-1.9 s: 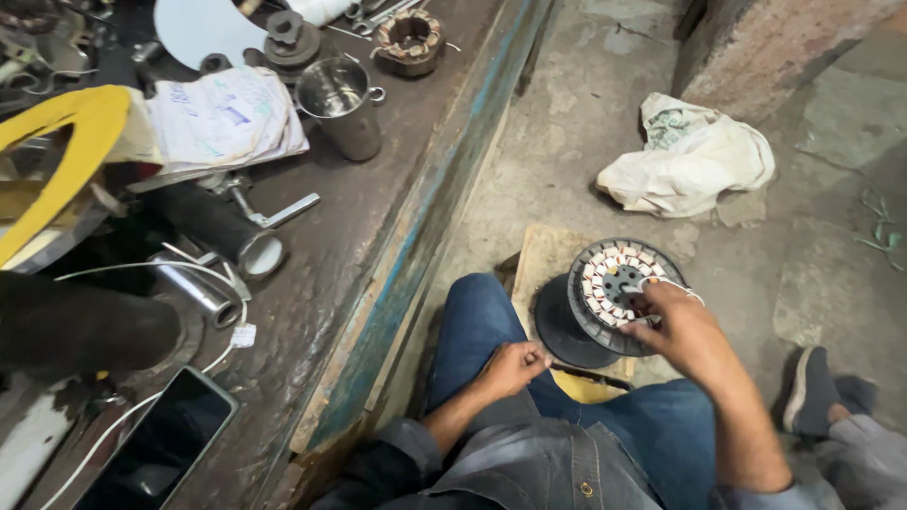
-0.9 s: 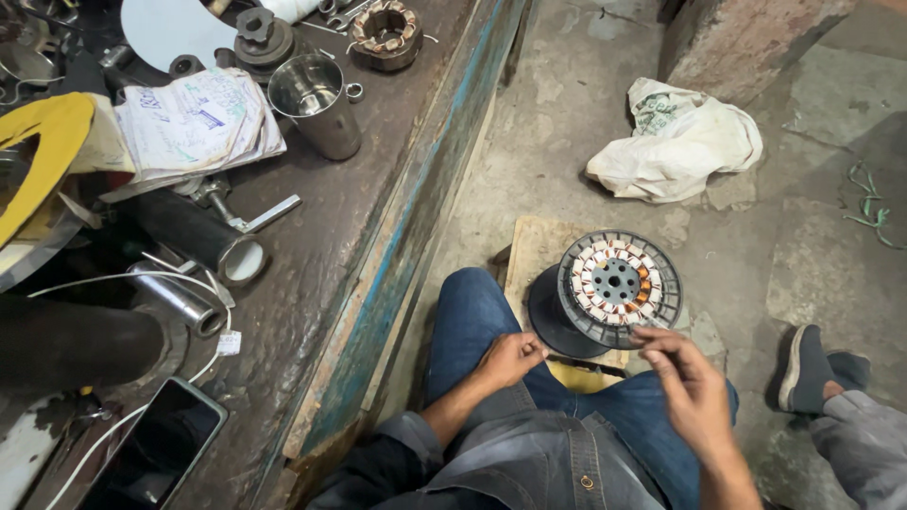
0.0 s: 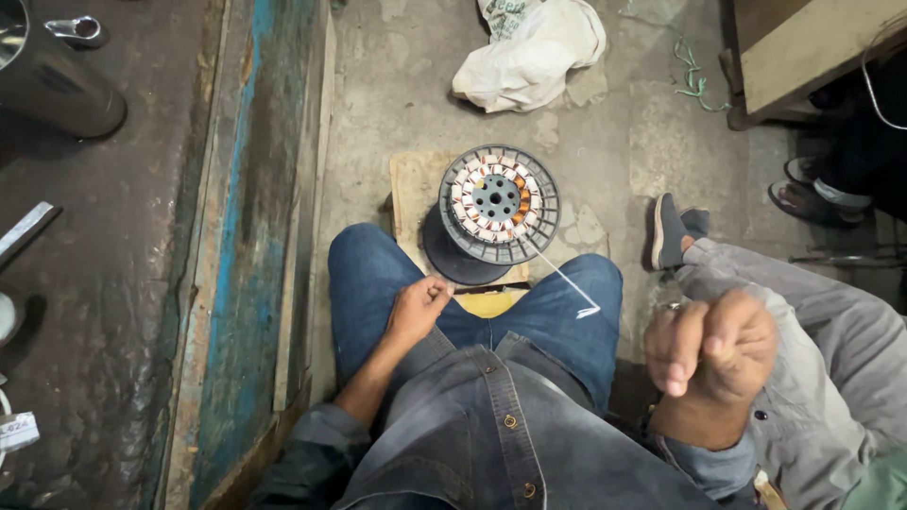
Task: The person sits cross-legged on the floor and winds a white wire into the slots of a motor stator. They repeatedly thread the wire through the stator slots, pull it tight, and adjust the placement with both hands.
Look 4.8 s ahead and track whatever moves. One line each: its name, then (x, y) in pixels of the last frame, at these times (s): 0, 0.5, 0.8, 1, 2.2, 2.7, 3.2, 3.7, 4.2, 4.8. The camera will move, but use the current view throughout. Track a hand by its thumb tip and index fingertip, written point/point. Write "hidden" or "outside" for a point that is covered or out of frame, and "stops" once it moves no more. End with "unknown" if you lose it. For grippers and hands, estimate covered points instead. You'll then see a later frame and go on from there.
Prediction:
white wire: (561, 275) (516, 274) (494, 263) (477, 256) (574, 228) (540, 214) (516, 205) (519, 213) (541, 202) (571, 234)
left hand: (452, 290)/(447, 291) (540, 335)/(545, 320) (502, 309)/(497, 297) (482, 290)/(481, 272) (547, 485)/(576, 444) outside outside outside outside (587, 378)/(579, 321)
right hand: (741, 349)/(730, 347) (612, 299)/(612, 303) (544, 288)/(539, 285) (522, 282)/(520, 280) (572, 223)/(578, 218) (549, 205)/(549, 198) (526, 207)/(523, 199) (551, 217)/(541, 204) (560, 209)/(555, 195) (568, 226)/(584, 222)

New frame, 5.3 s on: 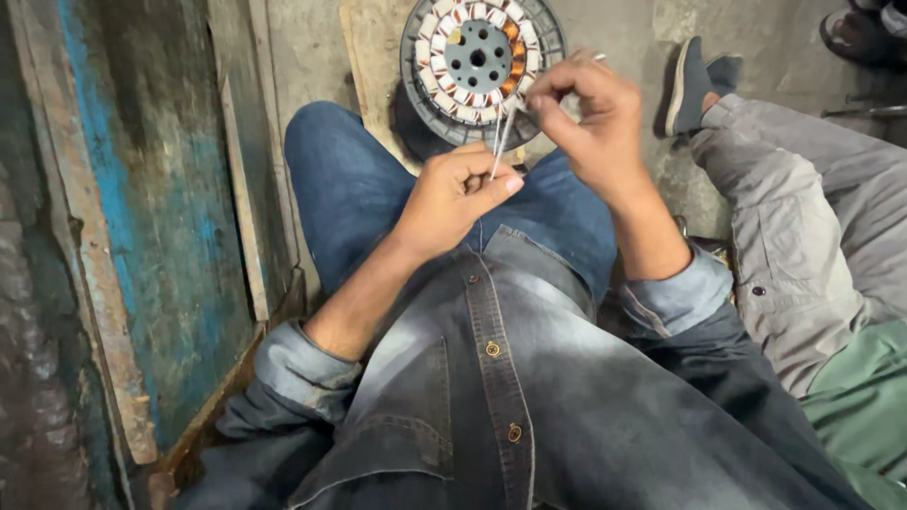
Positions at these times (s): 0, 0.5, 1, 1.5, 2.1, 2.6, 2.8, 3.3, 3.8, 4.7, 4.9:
white wire: (502, 142) (510, 144) (514, 145) (503, 142) (490, 117) (505, 103) (487, 102) (462, 80) (545, 168) (519, 199) (511, 178)
left hand: (517, 183)/(514, 183) (512, 188)/(510, 180) (503, 191)/(502, 183) (499, 191)/(496, 183) (465, 142)/(460, 138) (492, 146)/(492, 142) (472, 142)/(476, 133) (450, 104)/(439, 72) (469, 109)/(469, 75) (512, 158)/(508, 127) (552, 235)/(553, 217)
right hand: (532, 94)/(534, 91) (526, 57)/(523, 48) (527, 64)/(523, 58) (503, 56)/(504, 54) (493, 63)/(482, 57) (492, 88)/(484, 64) (496, 78)/(502, 48) (545, 150)/(546, 146) (628, 201)/(620, 203) (572, 243)/(571, 246) (623, 192)/(617, 191)

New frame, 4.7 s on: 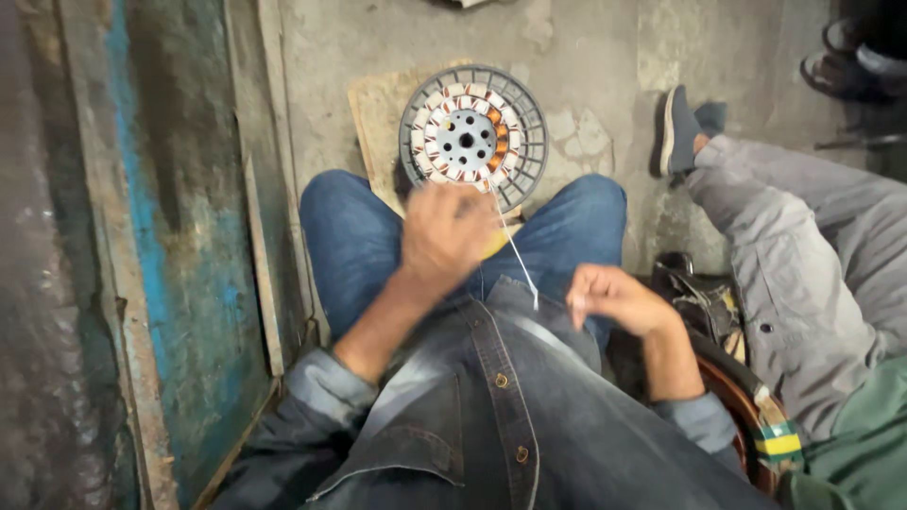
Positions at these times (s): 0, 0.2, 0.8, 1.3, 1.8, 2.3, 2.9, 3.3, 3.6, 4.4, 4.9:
white wire: (516, 252) (503, 238) (483, 201) (496, 208) (596, 134) (603, 120) (525, 186) (534, 194) (546, 218) (542, 203) (543, 201)
round motor stator with copper coils: (466, 140) (466, 140) (466, 140) (466, 140) (457, 124) stops
left hand: (502, 221)/(495, 196) (543, 290)/(544, 273) (515, 247)/(500, 250) (503, 248)/(500, 229) (487, 176)/(489, 144) (491, 179)/(484, 151) (511, 217)/(505, 203) (514, 208)/(509, 187) (506, 204)/(505, 193) (488, 207)/(483, 212) (508, 213)/(492, 213)
right hand: (568, 292)/(568, 295) (608, 247)/(603, 246) (516, 240)/(511, 216) (545, 209)/(539, 199) (636, 129)/(632, 125) (622, 136)/(620, 132) (531, 180)/(531, 175) (540, 189)/(543, 184) (570, 195)/(568, 182) (554, 180)/(556, 173) (565, 163)/(565, 161)

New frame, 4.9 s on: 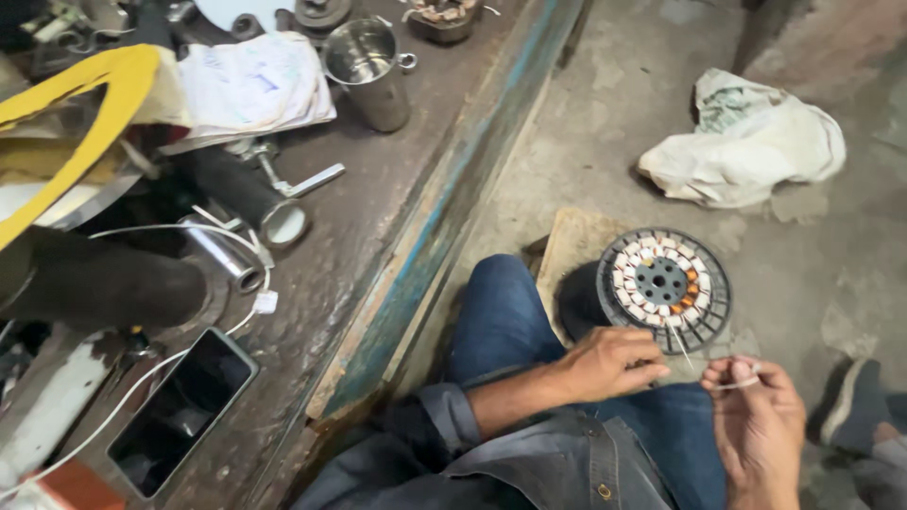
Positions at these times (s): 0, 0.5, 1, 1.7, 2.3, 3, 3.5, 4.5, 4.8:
white wire: (704, 381) (697, 378) (685, 355) (705, 295) (715, 290) (688, 290) (711, 298) (695, 290) (710, 272)
left hand: (669, 371)/(651, 364) (669, 374)/(656, 385) (647, 351)/(640, 372) (574, 350)/(573, 360) (575, 343)/(575, 353) (576, 343)/(576, 351) (578, 343)/(578, 350) (585, 331)/(583, 340) (584, 331)/(583, 340)
right hand: (739, 362)/(740, 360) (731, 358)/(732, 364) (702, 351)/(700, 345) (707, 275)/(703, 270) (722, 268)/(716, 265) (687, 280)/(678, 280) (707, 278)/(701, 273) (689, 282)/(679, 277) (712, 264)/(703, 260)

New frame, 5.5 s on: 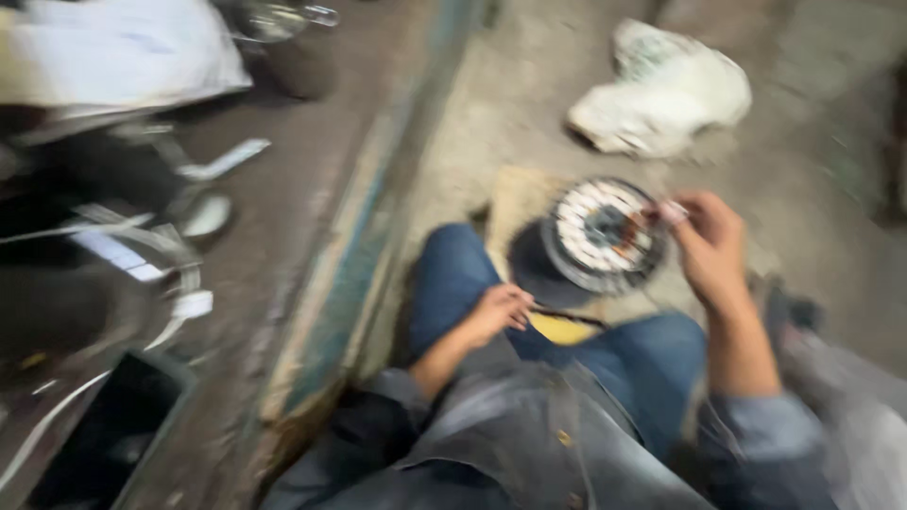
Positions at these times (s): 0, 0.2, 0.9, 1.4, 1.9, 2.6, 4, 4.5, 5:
white wire: (669, 215) (664, 222) (639, 231) (630, 224) (632, 222) (624, 243) (618, 246) (617, 250) (587, 253)
left hand: (537, 291)/(541, 295) (536, 294)/(538, 299) (535, 294)/(536, 301) (534, 296)/(535, 302) (535, 295)/(535, 302) (531, 300)/(531, 306) (594, 239)/(593, 233) (594, 257)/(593, 228) (575, 261)/(580, 235)
right hand: (666, 210)/(663, 204) (658, 216)/(654, 210) (628, 216)/(624, 219) (624, 208)/(623, 211) (627, 206)/(618, 208) (624, 249)/(619, 237) (607, 297)/(621, 286) (615, 287)/(635, 266) (598, 303)/(618, 283)

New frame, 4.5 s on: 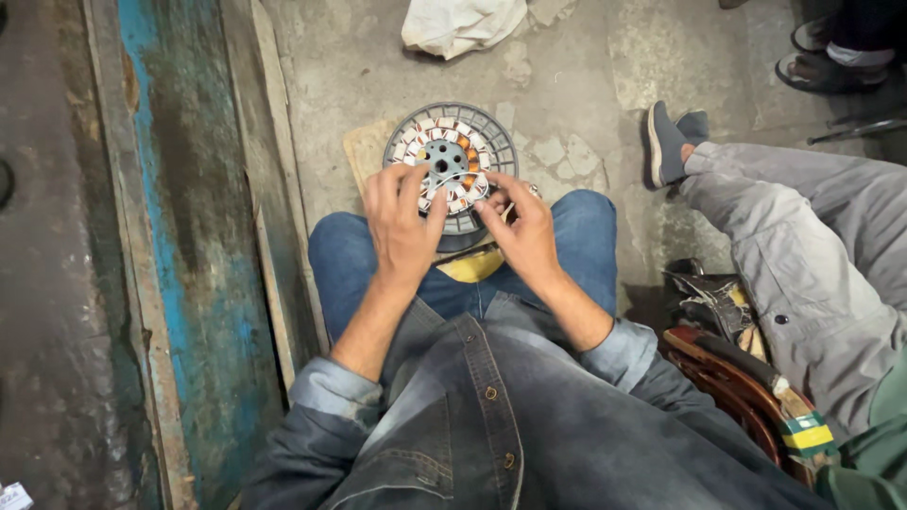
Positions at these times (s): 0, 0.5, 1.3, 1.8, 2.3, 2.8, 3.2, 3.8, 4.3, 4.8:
white wire: (459, 176) (442, 190) (463, 192) (455, 201) (491, 216) (474, 237) (478, 237) (479, 222) (482, 223) hidden
left hand: (443, 193)/(425, 166) (435, 203)/(425, 175) (453, 196)/(447, 184) (449, 186)/(445, 182) (474, 219)/(473, 213) (459, 265)/(458, 260) (477, 254)/(476, 253) (475, 230)/(470, 228) (474, 225)/(470, 252) (450, 283)/(448, 293)
right hand: (481, 209)/(488, 180) (473, 233)/(480, 205) (499, 292)/(498, 272) (498, 253)/(504, 233) (527, 223)/(546, 189) (496, 261)/(494, 254) (507, 240)/(508, 235) (499, 223)/(493, 215) (498, 205)/(493, 194) (488, 165)/(470, 156)

